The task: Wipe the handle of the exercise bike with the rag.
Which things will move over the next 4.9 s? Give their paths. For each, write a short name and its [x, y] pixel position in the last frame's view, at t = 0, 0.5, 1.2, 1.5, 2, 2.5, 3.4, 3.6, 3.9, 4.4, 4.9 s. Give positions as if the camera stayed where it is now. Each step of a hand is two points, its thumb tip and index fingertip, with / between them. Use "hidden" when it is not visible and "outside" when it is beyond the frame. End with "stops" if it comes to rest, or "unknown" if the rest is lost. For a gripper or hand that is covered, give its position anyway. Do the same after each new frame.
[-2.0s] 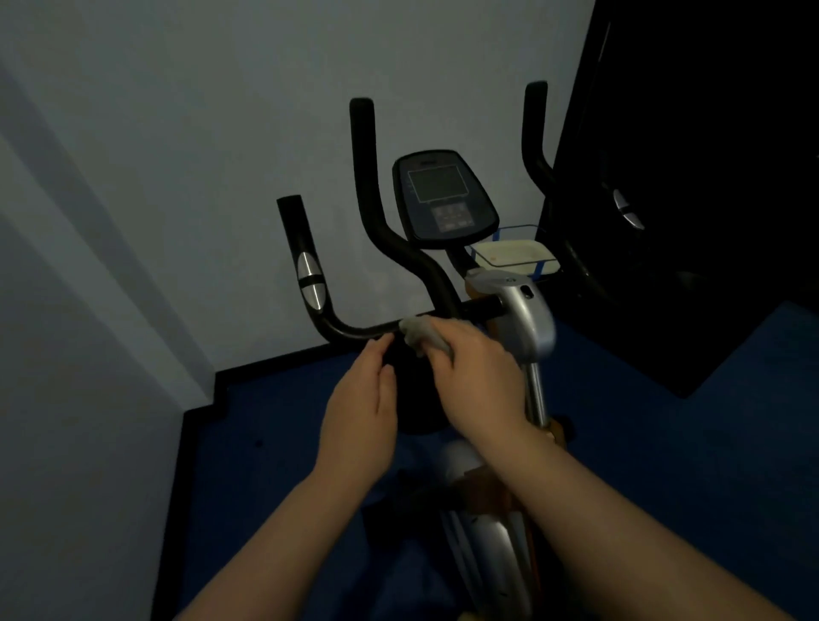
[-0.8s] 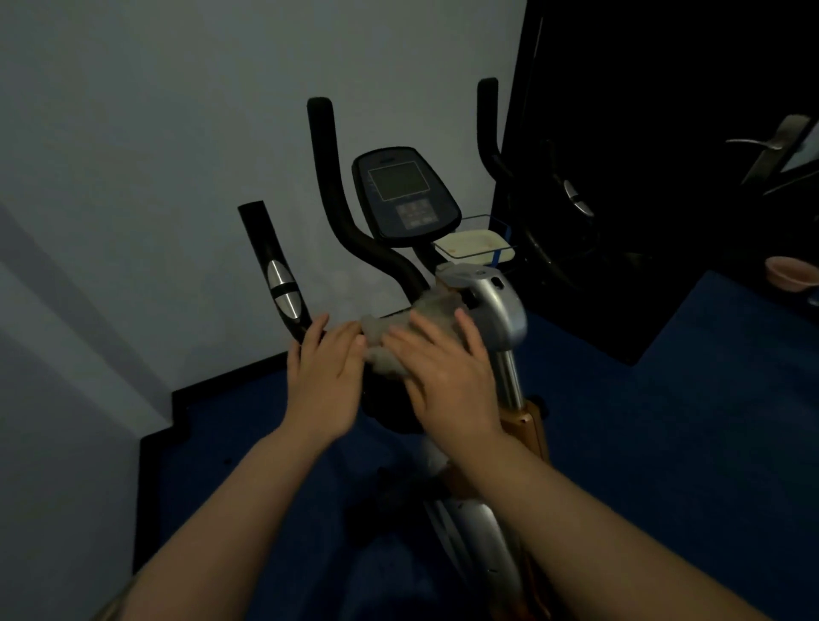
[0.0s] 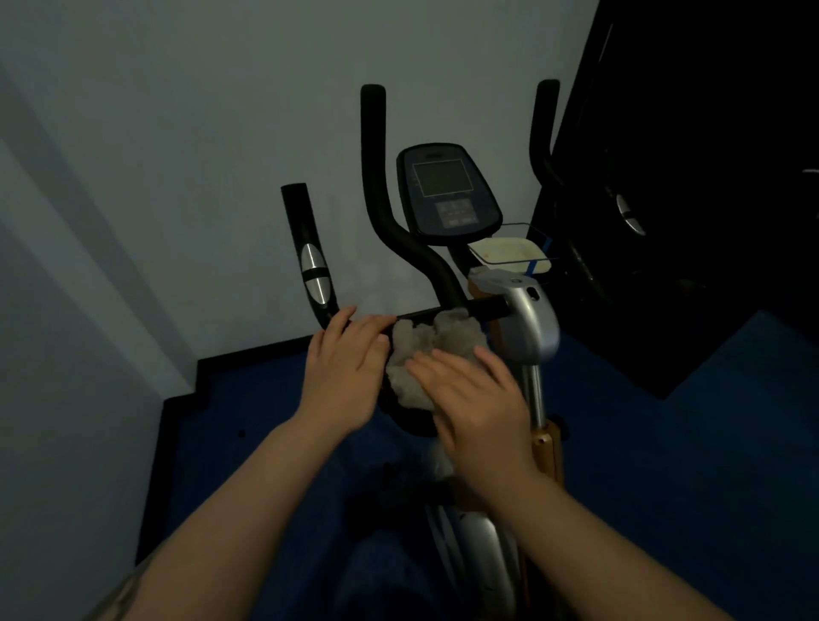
gray rag: [433, 348] [407, 327] [427, 353] [398, 342] [419, 349] [429, 369] [417, 389] [400, 343] [401, 367] [387, 337] [390, 335]
right hand: [441, 394]/[411, 360] [420, 340]/[403, 325] [416, 390]/[405, 364] [406, 360]/[402, 309] [401, 371]/[402, 353] [421, 396]/[412, 372] [418, 396]/[411, 374] [400, 350]/[400, 323] [400, 366]/[397, 346] [389, 340]/[386, 321] [393, 343]/[392, 323]

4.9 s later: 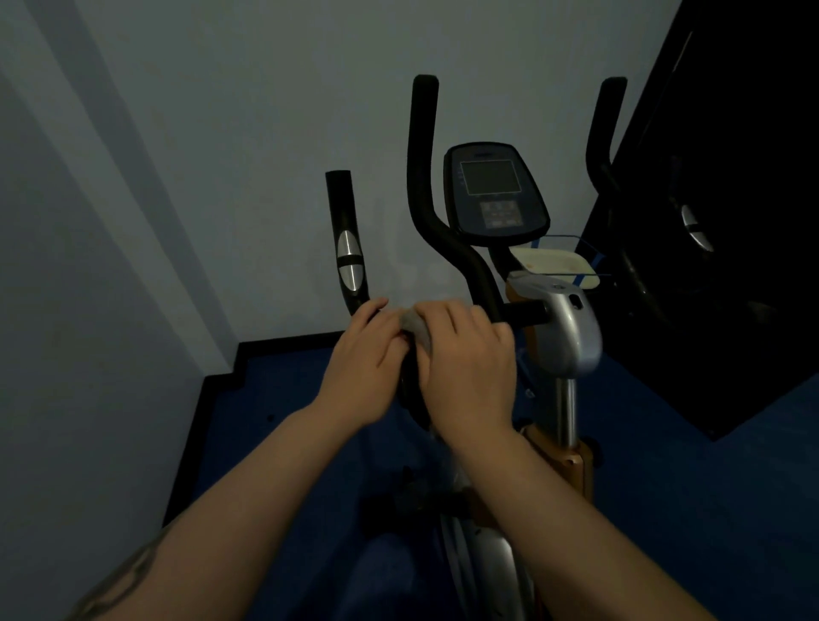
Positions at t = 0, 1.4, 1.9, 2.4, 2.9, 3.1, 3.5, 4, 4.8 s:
gray rag: [417, 328] [420, 382] [415, 407] [414, 369] [414, 338] [411, 346] [468, 330] [465, 343] [471, 349]
right hand: [420, 337]/[420, 315] [411, 383]/[403, 371] [403, 399]/[401, 403] [417, 373]/[409, 362] [418, 353]/[416, 331] [422, 372]/[416, 341] [450, 327]/[452, 322] [453, 346]/[449, 321] [469, 350]/[459, 317]

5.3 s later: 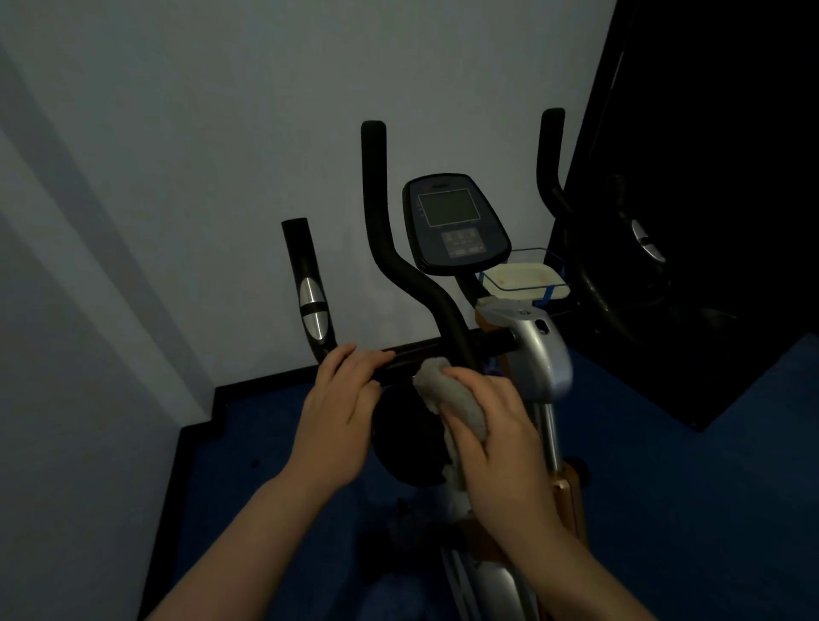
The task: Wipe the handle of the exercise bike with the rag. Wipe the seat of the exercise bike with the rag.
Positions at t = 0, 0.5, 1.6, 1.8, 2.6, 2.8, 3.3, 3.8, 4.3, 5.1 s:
gray rag: [450, 402] [448, 400] [439, 387] [447, 392] [413, 553] outside outside outside outside outside
left hand: [368, 380]/[393, 353] [370, 380]/[399, 356] [367, 381]/[394, 356] [368, 380]/[393, 354] [273, 544]/[293, 513] [210, 616]/[225, 609] outside outside outside outside
right hand: [449, 404]/[438, 371] [442, 399]/[427, 374] [431, 381]/[425, 360] [440, 388]/[434, 370] [418, 535]/[438, 500] [298, 609]/[306, 580] outside outside outside outside

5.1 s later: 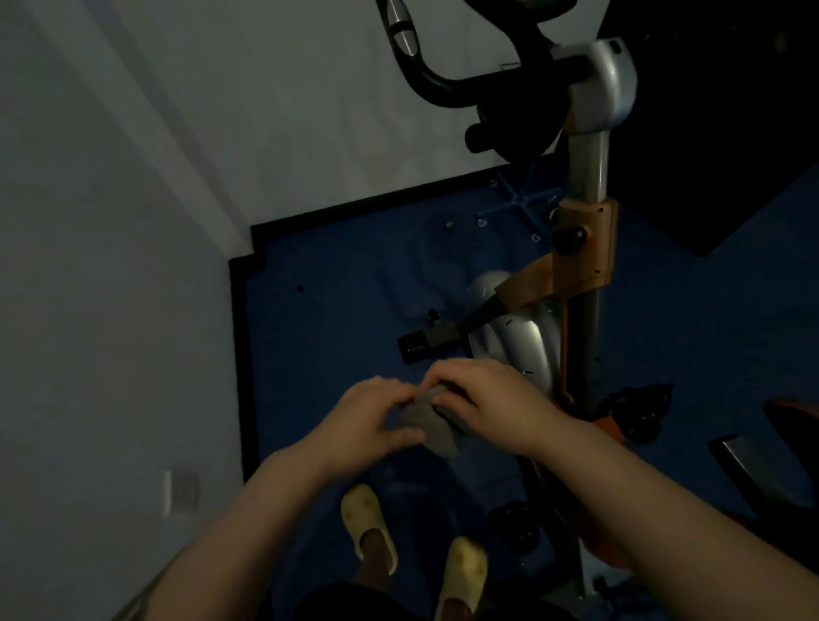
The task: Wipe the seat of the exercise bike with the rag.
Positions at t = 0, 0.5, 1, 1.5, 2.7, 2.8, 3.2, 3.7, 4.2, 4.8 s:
gray rag: [434, 420] [429, 490] outside outside outside outside outside outside outside outside
left hand: [428, 433]/[430, 408] [444, 494]/[436, 453] [339, 590]/[357, 557] outside outside outside outside outside outside outside
right hand: [430, 394]/[422, 393] [432, 432]/[424, 433] [423, 602]/[420, 586] outside outside outside outside outside outside outside

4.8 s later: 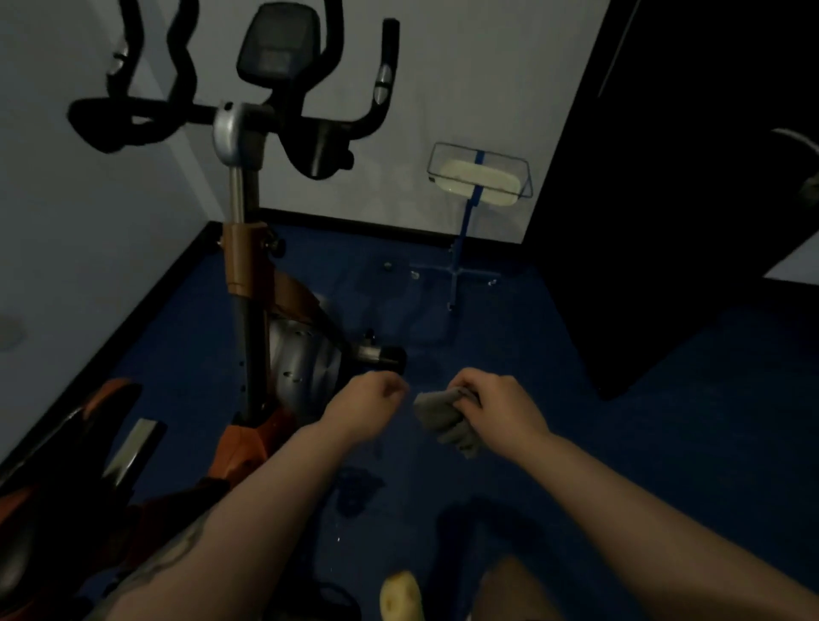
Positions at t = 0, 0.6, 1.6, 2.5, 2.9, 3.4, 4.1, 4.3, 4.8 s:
gray rag: [445, 419] [423, 249] [293, 194] [318, 127] [320, 137] [301, 153] [326, 145] [331, 139] [332, 143]
left hand: [397, 390]/[408, 390] [383, 253]/[393, 254] [266, 193]/[278, 187] [293, 126]/[299, 115] [291, 135]/[290, 117] [278, 129]/[291, 122] [303, 117]/[321, 127] [303, 119]/[319, 123] [289, 116]/[306, 121]
right hand: [459, 395]/[449, 399] [425, 221]/[425, 224] [316, 189]/[308, 189] [311, 136]/[319, 127] [315, 170]/[312, 148] [304, 159]/[299, 140] [332, 147]/[333, 123] [338, 120]/[340, 122] [335, 121]/[340, 127]

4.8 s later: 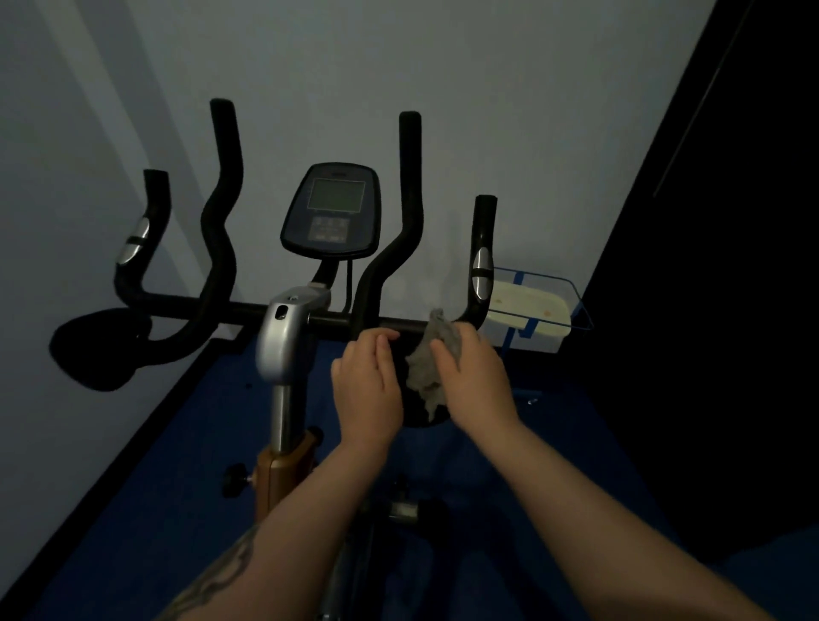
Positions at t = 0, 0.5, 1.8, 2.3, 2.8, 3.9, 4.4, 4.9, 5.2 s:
gray rag: [430, 364] [429, 368] [443, 379] [435, 373] [405, 357] [421, 372] [438, 367] [407, 324] [422, 338]
left hand: [375, 339]/[395, 338] [351, 366]/[379, 374] [371, 380]/[375, 393] [366, 345]/[383, 343] [374, 345]/[397, 333] [395, 342]/[416, 340] [399, 334]/[407, 349] [390, 326]/[390, 349] [377, 334]/[385, 353]
right hand: [437, 338]/[437, 337] [428, 348]/[426, 332] [447, 362]/[442, 337] [438, 406]/[437, 358] [406, 368]/[407, 329] [427, 388]/[432, 337] [449, 348]/[422, 317] [412, 325]/[392, 300] [428, 338]/[400, 312]

